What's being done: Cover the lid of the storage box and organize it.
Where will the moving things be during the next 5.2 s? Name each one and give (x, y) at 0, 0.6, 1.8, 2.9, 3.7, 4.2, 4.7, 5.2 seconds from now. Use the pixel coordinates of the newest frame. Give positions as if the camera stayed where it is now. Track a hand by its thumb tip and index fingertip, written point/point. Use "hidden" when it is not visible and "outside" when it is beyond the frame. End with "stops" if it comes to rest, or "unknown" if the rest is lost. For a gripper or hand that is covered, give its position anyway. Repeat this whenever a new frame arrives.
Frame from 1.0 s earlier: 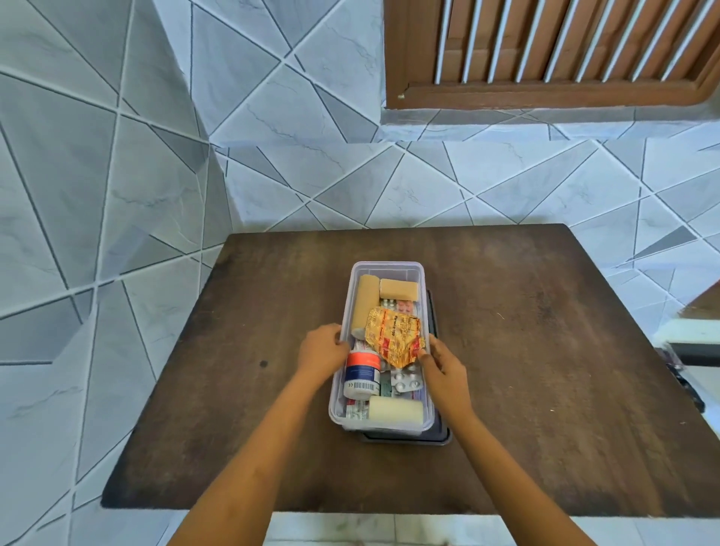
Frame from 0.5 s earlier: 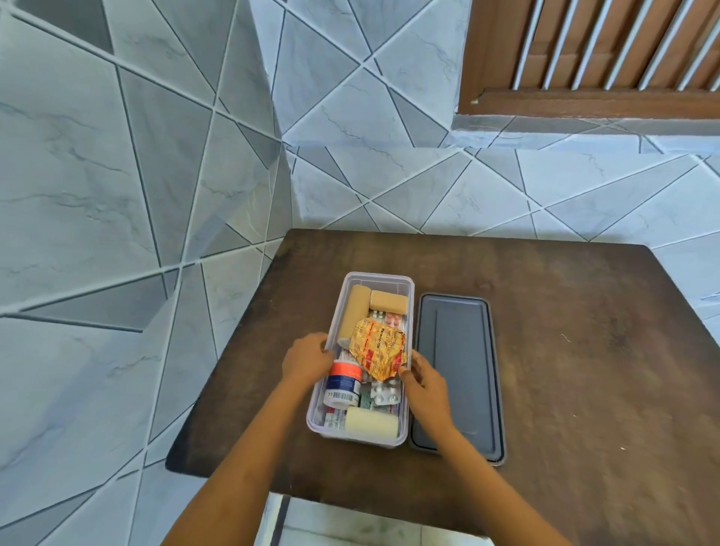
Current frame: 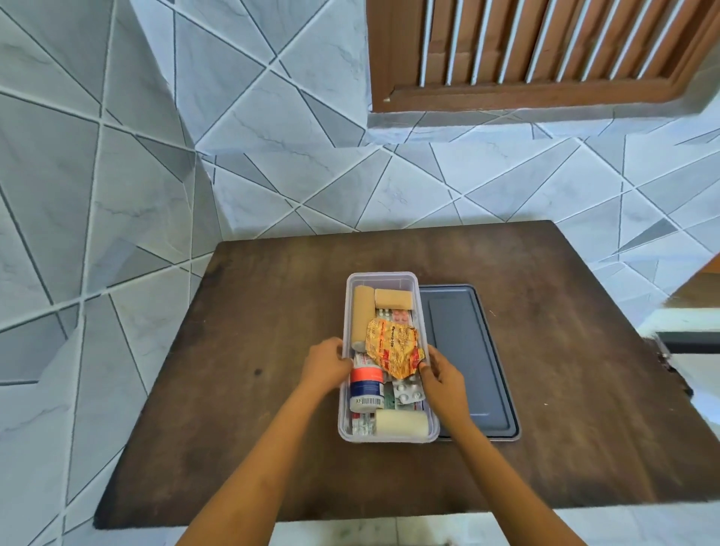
clear plastic storage box of medical supplies: (386, 357) (412, 355) (438, 355) hidden hidden hidden hidden hidden
dark grey rectangular lid: (461, 358) (487, 361) (394, 354) (413, 343) stops
left hand: (348, 360)/(348, 351) (377, 333)/(374, 334) (357, 325)/(357, 318) (372, 315)/(368, 312) (375, 319)/(371, 322) (375, 305)/(376, 300) (378, 301)/(374, 298) (378, 258)/(372, 269)
right hand: (423, 364)/(419, 348) (497, 384)/(536, 376) (441, 344)/(449, 325) (450, 333)/(456, 322) (447, 322)/(446, 324) (437, 302)/(442, 306) (438, 299)/(439, 305) (433, 261)/(434, 275)

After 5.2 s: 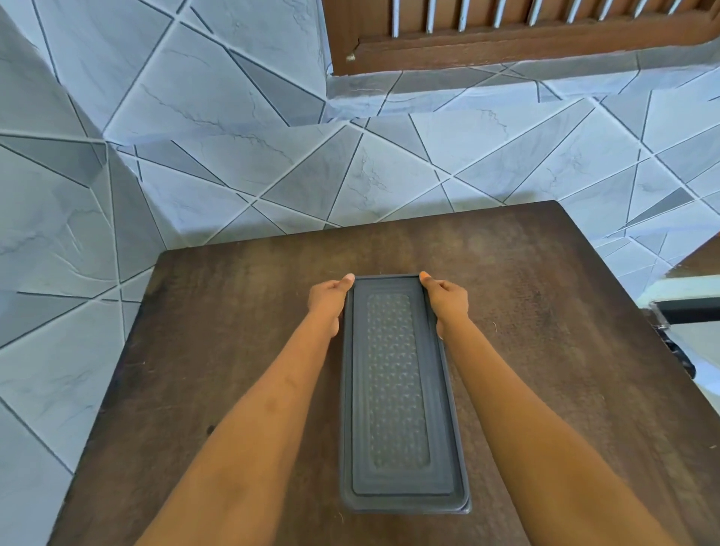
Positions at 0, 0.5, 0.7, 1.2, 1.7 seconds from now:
clear plastic storage box of medical supplies: hidden hidden hidden (405, 438) (396, 403)
dark grey rectangular lid: (397, 383) (399, 383) (398, 386) (401, 401) (390, 373)
left hand: (352, 274)/(347, 285) (351, 309)/(353, 309) (345, 397)/(349, 393) (349, 478)/(352, 479) (346, 450)/(346, 451)
right hand: (421, 275)/(423, 294) (426, 308)/(428, 310) (440, 396)/(437, 390) (448, 484)/(451, 436) (439, 440)/(443, 402)

